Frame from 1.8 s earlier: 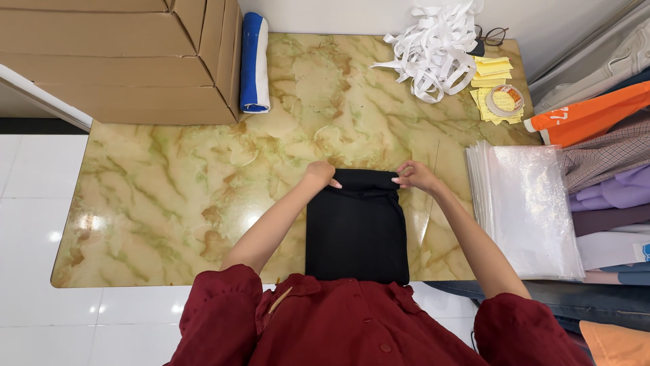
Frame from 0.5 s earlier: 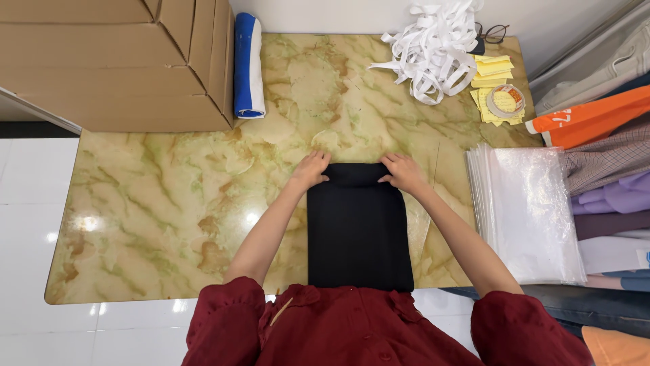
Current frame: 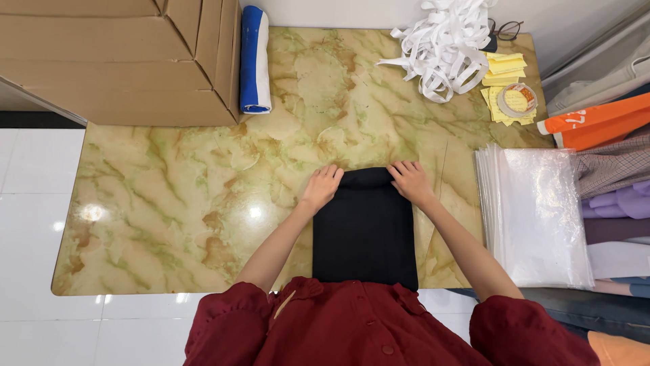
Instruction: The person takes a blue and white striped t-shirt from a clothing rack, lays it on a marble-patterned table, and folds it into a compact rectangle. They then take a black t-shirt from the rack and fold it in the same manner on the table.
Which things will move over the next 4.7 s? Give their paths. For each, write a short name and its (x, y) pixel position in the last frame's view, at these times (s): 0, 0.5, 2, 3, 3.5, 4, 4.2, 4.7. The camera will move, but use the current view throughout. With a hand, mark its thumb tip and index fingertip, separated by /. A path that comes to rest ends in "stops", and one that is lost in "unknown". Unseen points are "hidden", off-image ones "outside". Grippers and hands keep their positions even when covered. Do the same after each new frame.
black t-shirt: (364, 224) (369, 223) (367, 229) (372, 235) (369, 212) stops
left hand: (337, 184)/(336, 178) (369, 188)/(373, 166) (346, 195)/(352, 176) (354, 220)/(353, 192) (344, 161)/(342, 161) (343, 163)/(343, 161) (350, 186)/(347, 162) (351, 192)/(349, 168)
right hand: (392, 182)/(389, 168) (392, 188)/(393, 172) (376, 200)/(374, 179) (376, 216)/(372, 194) (383, 181)/(377, 156) (371, 181)/(369, 157) (371, 178)/(365, 157) (371, 187)/(365, 165)

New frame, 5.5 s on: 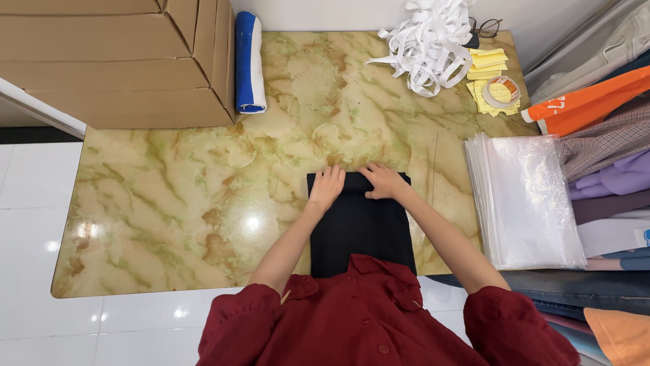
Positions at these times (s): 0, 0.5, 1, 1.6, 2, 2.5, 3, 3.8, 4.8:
black t-shirt: (361, 216) (361, 217) (359, 214) (359, 203) (359, 203) (360, 202) (360, 198) (362, 194) (361, 186)
left hand: (338, 180)/(339, 172) (340, 175)/(343, 168) (340, 175)/(341, 166) (338, 183)/(301, 160) (348, 185)/(349, 153) (350, 176)/(357, 162) (351, 180)/(359, 162) (353, 198)/(360, 168) (352, 202)/(350, 174)
right hand: (366, 196)/(359, 171) (369, 193)/(360, 166) (365, 189)/(357, 163) (364, 169)/(365, 151) (365, 177)/(365, 162) (363, 188)/(362, 161) (357, 189)/(363, 161) (370, 195)/(367, 170) (370, 197)/(362, 171)

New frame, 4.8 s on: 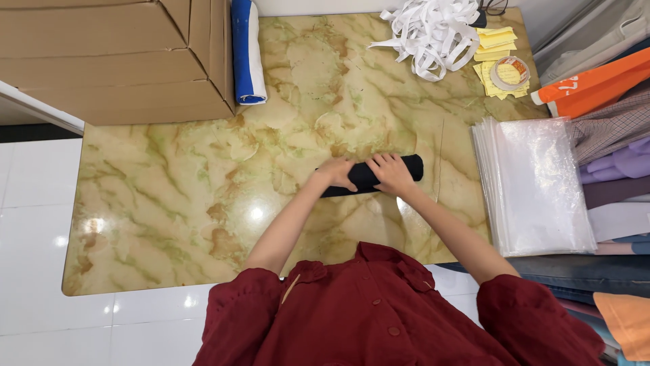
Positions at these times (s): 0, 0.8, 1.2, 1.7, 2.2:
black t-shirt: (367, 176) (329, 111) (289, 53) (278, 44) (275, 32)
left hand: (357, 192)/(355, 163) (326, 156)/(307, 144) (301, 99)/(285, 80) (307, 92)/(296, 72) (309, 76)/(301, 65)
right hand: (375, 186)/(367, 160) (345, 134)/(368, 117) (338, 135)/(364, 105) (338, 130)/(365, 98) (344, 112)/(365, 94)

